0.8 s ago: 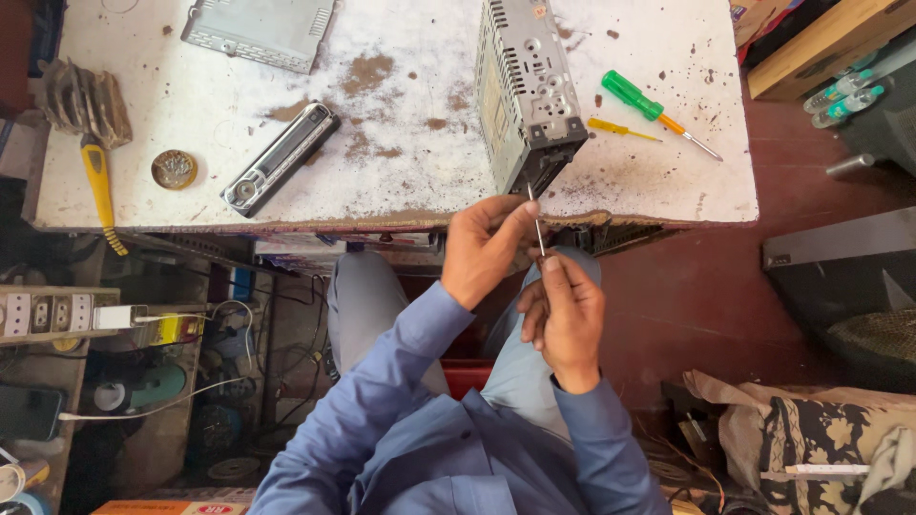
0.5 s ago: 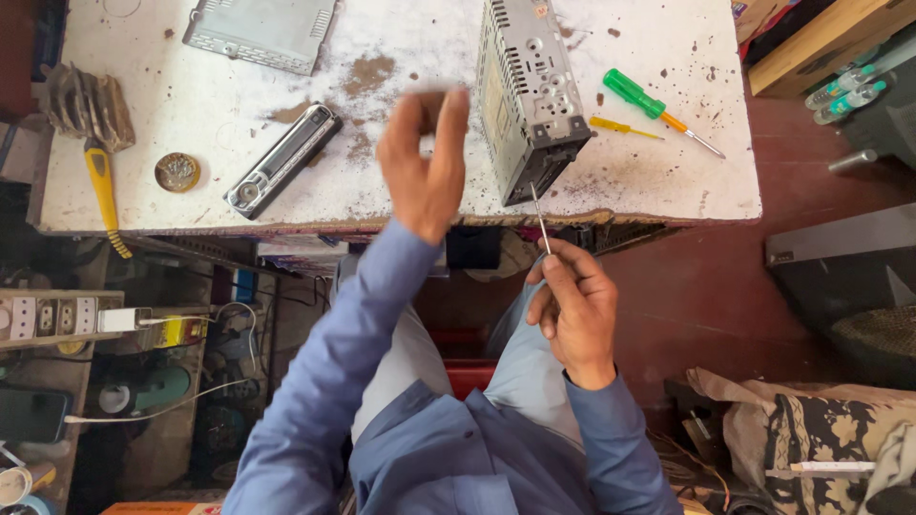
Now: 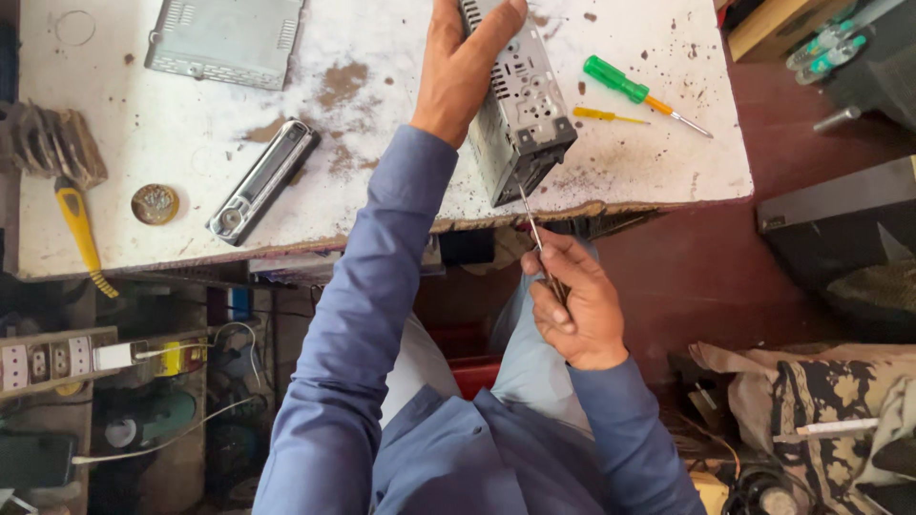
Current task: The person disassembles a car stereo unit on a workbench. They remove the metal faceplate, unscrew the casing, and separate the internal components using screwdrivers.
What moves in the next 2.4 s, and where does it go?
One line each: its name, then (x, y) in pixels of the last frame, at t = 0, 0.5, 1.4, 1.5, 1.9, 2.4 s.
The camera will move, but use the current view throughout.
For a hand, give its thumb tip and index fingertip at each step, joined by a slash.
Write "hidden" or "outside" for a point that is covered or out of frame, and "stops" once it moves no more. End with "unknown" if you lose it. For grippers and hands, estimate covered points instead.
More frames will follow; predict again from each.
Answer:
brown-handled screwdriver: (544, 255) (568, 243) (554, 245) (552, 244) (547, 243) (555, 240)
left hand: (512, 17)/(501, 1) (466, 27)/(448, 4) (532, 200)/(542, 201) (528, 199)/(541, 198) (530, 197)/(534, 203) (536, 195)/(536, 204)
right hand: (551, 255)/(536, 239) (572, 243)/(573, 230) (593, 245)/(558, 242) (576, 247)/(556, 246) (571, 252)/(569, 237) (546, 251)/(566, 237)

